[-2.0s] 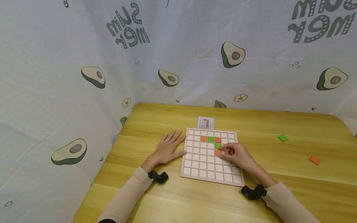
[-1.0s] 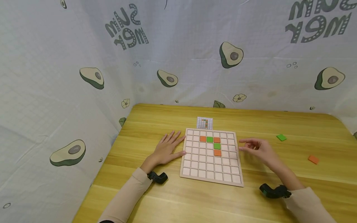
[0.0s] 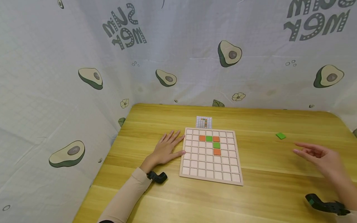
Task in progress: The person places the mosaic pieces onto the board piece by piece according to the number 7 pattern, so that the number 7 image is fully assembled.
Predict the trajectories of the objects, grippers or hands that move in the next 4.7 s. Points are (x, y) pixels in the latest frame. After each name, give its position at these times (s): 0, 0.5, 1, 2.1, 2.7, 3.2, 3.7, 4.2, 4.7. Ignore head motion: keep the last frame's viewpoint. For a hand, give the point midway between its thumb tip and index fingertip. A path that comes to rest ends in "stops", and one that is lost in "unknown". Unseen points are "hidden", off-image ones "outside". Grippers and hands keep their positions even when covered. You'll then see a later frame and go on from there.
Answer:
right hand: (302, 149) (321, 152) (325, 153) (317, 144) (305, 141) (295, 139) (289, 138) stops

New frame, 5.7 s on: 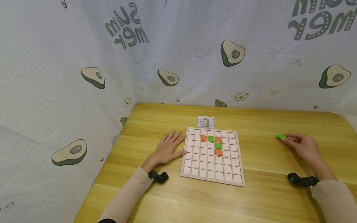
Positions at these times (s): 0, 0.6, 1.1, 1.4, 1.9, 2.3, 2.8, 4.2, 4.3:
green square mosaic tile: (282, 136) (275, 134) (266, 135) (258, 138) (244, 143) (234, 147) (224, 153) (219, 159) (219, 159)
right hand: (293, 137) (286, 136) (277, 138) (269, 140) (254, 145) (243, 149) (234, 155) (228, 161) (228, 161)

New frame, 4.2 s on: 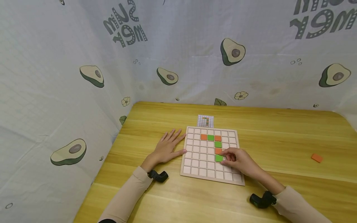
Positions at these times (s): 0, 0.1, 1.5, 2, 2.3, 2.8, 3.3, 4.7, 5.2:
right hand: (228, 160) (228, 161) (258, 153) (271, 152) (278, 153) (290, 157) (302, 159) (335, 156) (335, 156)

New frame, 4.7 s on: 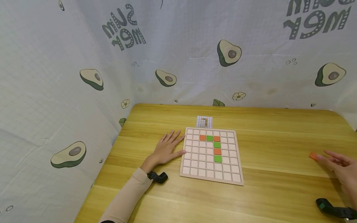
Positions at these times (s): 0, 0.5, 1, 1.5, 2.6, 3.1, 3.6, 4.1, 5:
orange square mosaic tile: (314, 156) (314, 156) (314, 156) (315, 157) (314, 156) (312, 154) (303, 151) (291, 149) (267, 150)
right hand: (332, 154) (333, 153) (325, 152) (329, 156) (326, 159) (323, 156) (318, 152) (304, 151) (277, 152)

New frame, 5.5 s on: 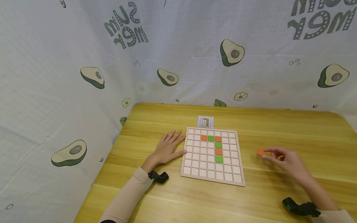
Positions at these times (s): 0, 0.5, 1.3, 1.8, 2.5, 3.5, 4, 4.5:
orange square mosaic tile: (262, 153) (253, 154) (237, 159) (228, 162) (223, 165) (220, 167) (219, 167) hidden
right hand: (271, 154) (263, 156) (246, 161) (237, 165) (231, 166) (228, 170) (227, 169) unknown

